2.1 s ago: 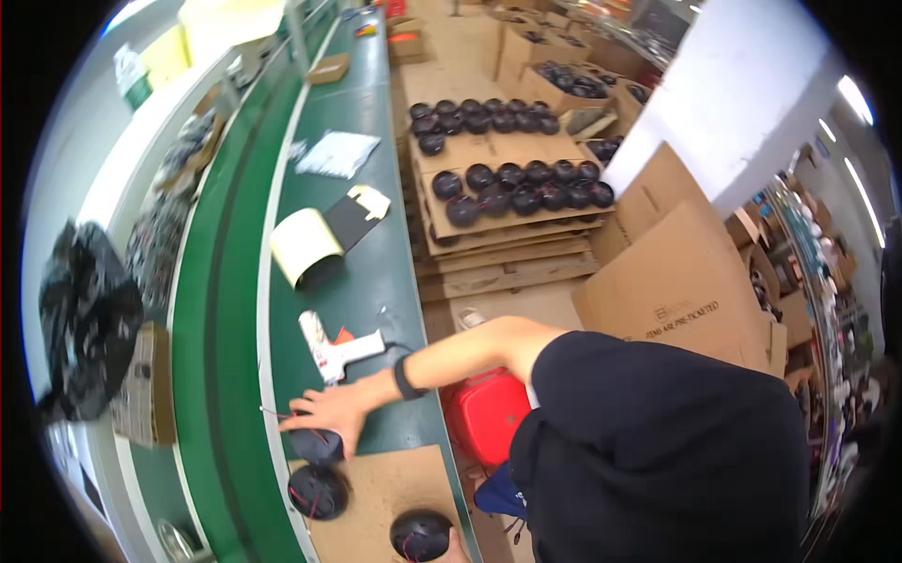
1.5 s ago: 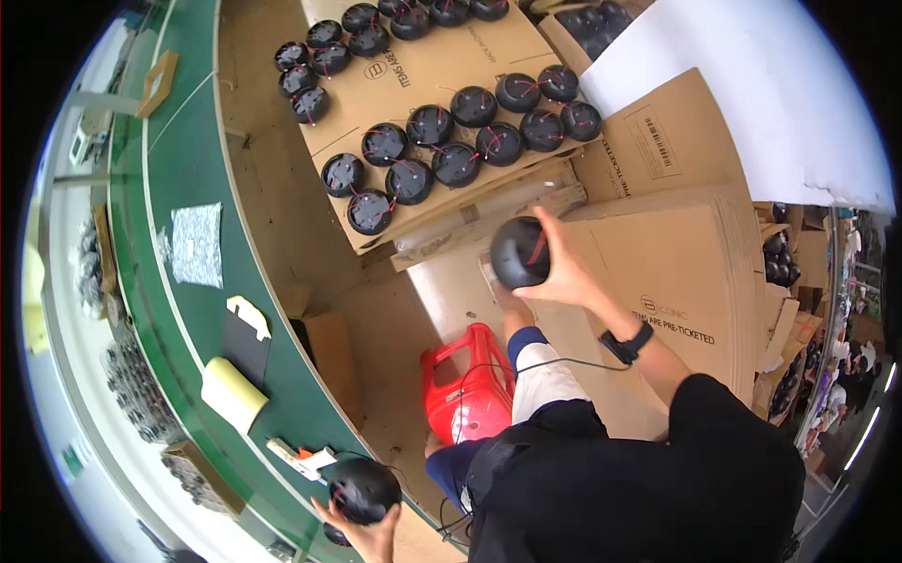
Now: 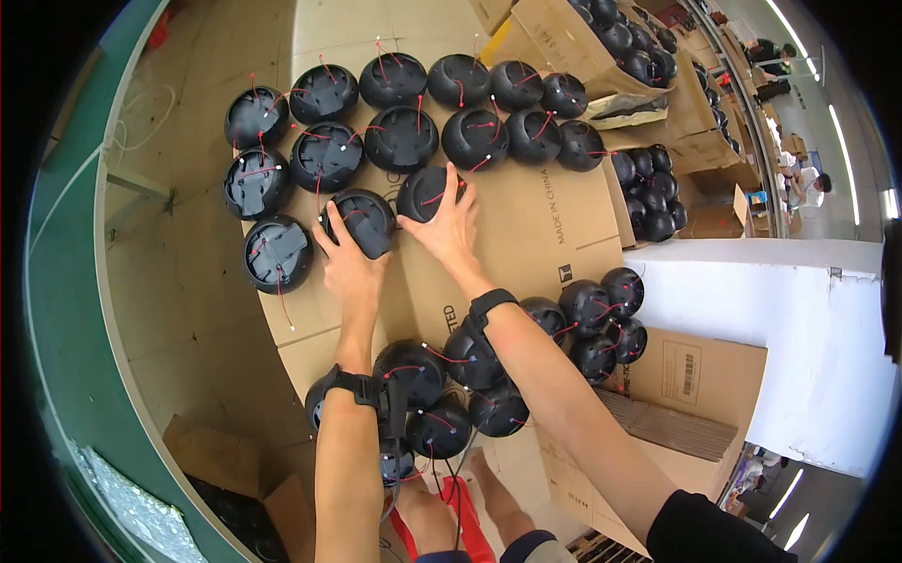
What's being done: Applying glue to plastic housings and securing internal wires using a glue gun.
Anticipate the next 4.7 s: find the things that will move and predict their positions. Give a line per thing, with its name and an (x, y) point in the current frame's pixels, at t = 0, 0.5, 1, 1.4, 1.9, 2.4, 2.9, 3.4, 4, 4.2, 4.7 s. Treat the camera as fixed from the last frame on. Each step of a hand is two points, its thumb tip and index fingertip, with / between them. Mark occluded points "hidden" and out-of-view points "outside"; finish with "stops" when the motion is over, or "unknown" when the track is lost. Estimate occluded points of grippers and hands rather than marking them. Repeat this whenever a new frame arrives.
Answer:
black round plastic housing with wires: outside outside outside outside outside outside (552, 278) (514, 199) (507, 190) stops
left hand: (383, 257)/(327, 201) (381, 278)/(327, 218) outside outside outside outside (523, 330)/(457, 264) (498, 232)/(439, 196) (517, 183)/(491, 169) (522, 175)/(497, 160) (556, 160)/(540, 162)
right hand: (404, 224)/(454, 161) (447, 288)/(471, 231) (515, 499)/(517, 499) (282, 561)/(257, 562) (266, 551)/(243, 554) outside (570, 455)/(554, 453) (637, 430)/(622, 429) (645, 417)/(630, 415) (646, 414)/(631, 411) (631, 421)/(615, 419)

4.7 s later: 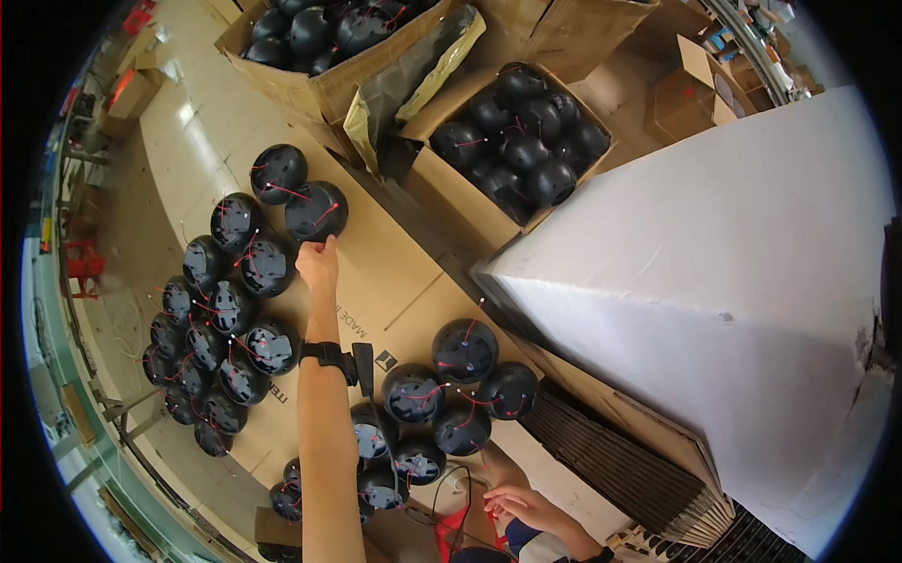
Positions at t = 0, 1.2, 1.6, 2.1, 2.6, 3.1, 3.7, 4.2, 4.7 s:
left hand: (334, 236)/(323, 249) (312, 276)/(305, 267) (312, 291)/(301, 280) (340, 346)/(331, 350) (316, 344)/(304, 345) (441, 531)/(438, 519) outside (612, 545)/(610, 539) (606, 555)/(602, 551)
right hand: (501, 502)/(486, 498) (505, 497)/(491, 492) (503, 494)/(490, 490) (509, 494)/(495, 491) (510, 505)/(497, 501) (498, 522)/(486, 521) outside (473, 531)/(471, 517) outside

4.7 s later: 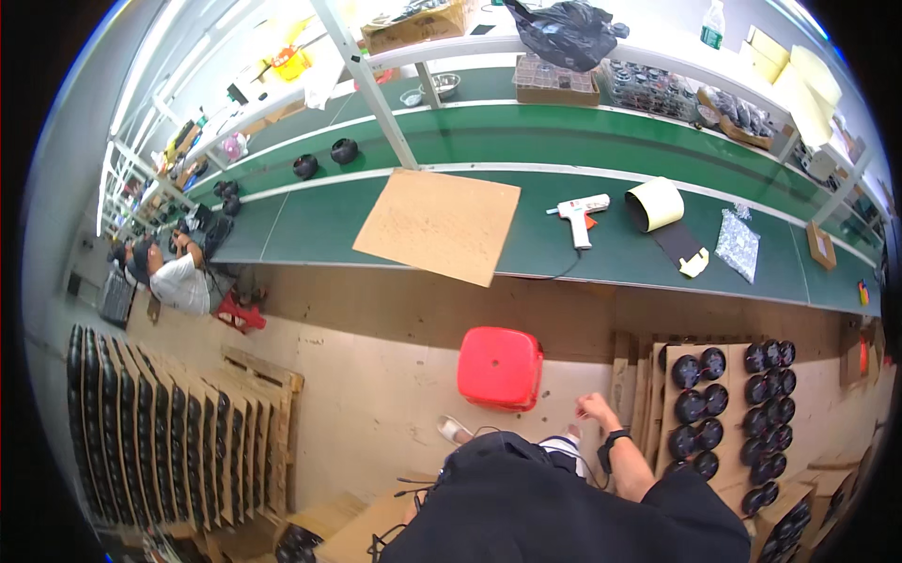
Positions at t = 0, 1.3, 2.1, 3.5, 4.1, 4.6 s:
black round plastic housing with wires: (344, 151) (344, 151) hidden (343, 204) (338, 219) (330, 210)
white hot glue gun: (579, 214) (608, 227) (466, 213) (445, 271) (351, 242) (327, 229)
left hand: (443, 494)/(446, 491) (297, 344)/(302, 343) (361, 171)/(360, 158) (343, 239)/(327, 204) (330, 233)/(335, 225) (340, 214)/(340, 217)
right hand: (577, 400)/(575, 409) (603, 244)/(621, 237) (467, 238)/(476, 230) (442, 292)/(458, 297) (348, 264)/(364, 262) (331, 250)/(338, 243)

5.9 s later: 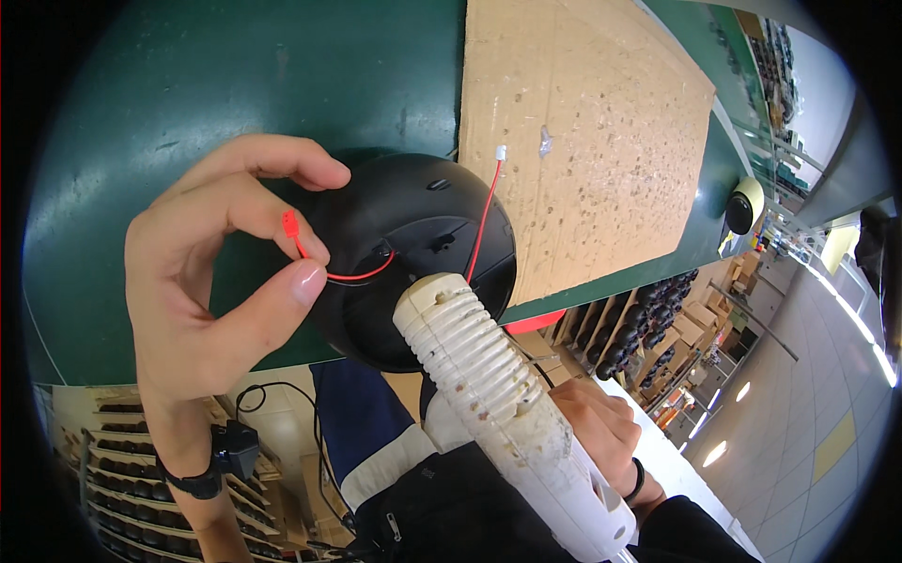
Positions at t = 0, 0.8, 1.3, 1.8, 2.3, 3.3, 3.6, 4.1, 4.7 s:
black round plastic housing with wires: (411, 262) (401, 298) (427, 320) (407, 314) (416, 302) (394, 315) (401, 297) (602, 80) (588, 77)
white hot glue gun: (510, 419) (524, 466) (516, 462) (518, 459) (533, 461) (539, 467) (597, 437) (704, 345) (650, 349)
left hand: (309, 280)/(296, 252) (304, 277)/(312, 201) (466, 273)/(477, 248) (364, 258)/(374, 229) (345, 261)/(344, 216) (316, 348)/(306, 194) (362, 398)/(348, 208) (571, 169)/outside unknown
right hand: (526, 440)/(540, 411) (545, 475)/(550, 441) (534, 481)/(546, 450) (537, 483)/(547, 456) (544, 486)/(558, 457) (570, 497)/(583, 455) (600, 482)/(603, 441) (689, 389)/(674, 345) (621, 395)/(612, 356)

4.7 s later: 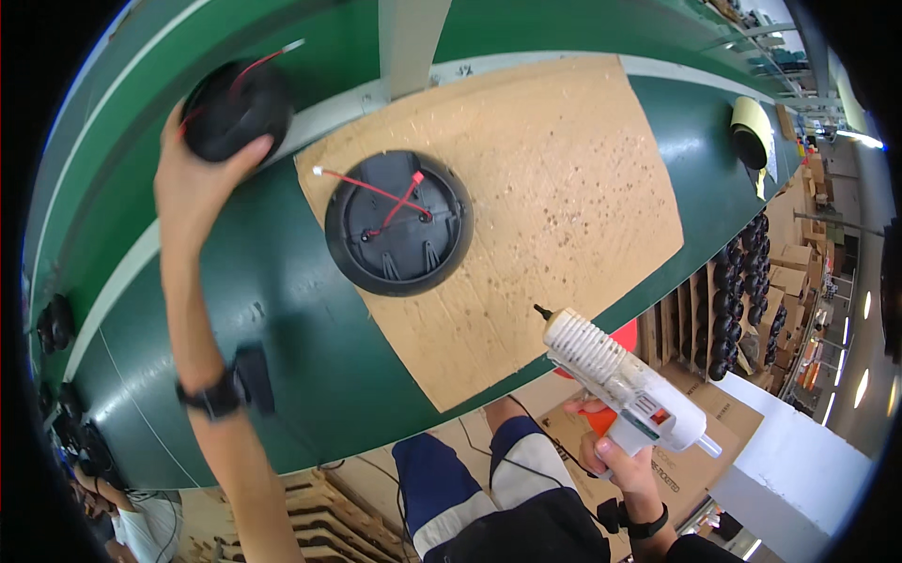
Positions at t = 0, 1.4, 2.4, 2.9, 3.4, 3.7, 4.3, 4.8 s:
black round plastic housing with wires: (237, 113) (316, 405) (319, 406) (328, 403) (336, 400) (336, 400) (316, 408) (312, 409)
white hot glue gun: (626, 386) (431, 496) (445, 492) (448, 486) (459, 494) (507, 469) (493, 494) (499, 494)
left hand: (267, 141)/(189, 95) (285, 396)/(281, 387) (312, 467)/(296, 455) (321, 467)/(302, 458) (352, 517)/(321, 507) (383, 478)/(384, 457) (382, 503)/(347, 492) (374, 501)/(342, 493)
right hand: (596, 442)/(585, 406) (464, 511)/(449, 480) (470, 515)/(464, 483) (467, 511)/(465, 483) (468, 511)/(463, 480) (505, 505)/(498, 473) (508, 513)/(498, 483) (511, 516)/(503, 489)

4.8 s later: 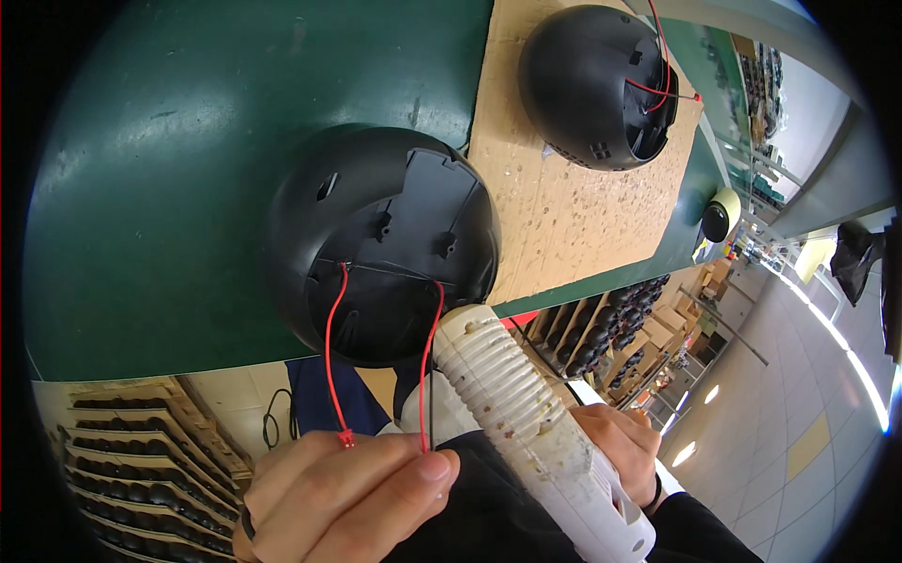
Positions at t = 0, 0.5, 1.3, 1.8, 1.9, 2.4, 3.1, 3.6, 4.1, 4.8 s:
black round plastic housing with wires: (598, 87) (598, 87) (598, 87) (598, 87) (598, 87) (598, 87) (621, 66) (607, 453) (546, 445) (619, 422)
black round plastic housing with wires: (383, 245) (390, 244) (388, 244) (376, 249) (359, 252) (388, 249) (189, 140) (487, 281) (567, 323) (616, 346)
white hot glue gun: (543, 434) (546, 437) (550, 431) (562, 429) (558, 426) (651, 275) (646, 168) (646, 168) hidden hidden
left hand: (437, 453)/(433, 449) (410, 456)/(403, 458) (415, 444)/(418, 442) (409, 443)/(411, 442) (405, 444)/(408, 439) (390, 351)/(346, 191) (202, 251)/(153, 75) (405, 418)/(464, 284) (562, 364)/(602, 335) (619, 367)/(633, 348)
right hand: (553, 460)/(564, 426) (561, 462)/(572, 429) (565, 457)/(575, 428) (562, 457)/(574, 413) (559, 475)/(572, 415) (624, 318)/(633, 292) (473, 87)/outside (565, 442)/(615, 412) (532, 433)/(540, 432) (610, 413)/(608, 424)

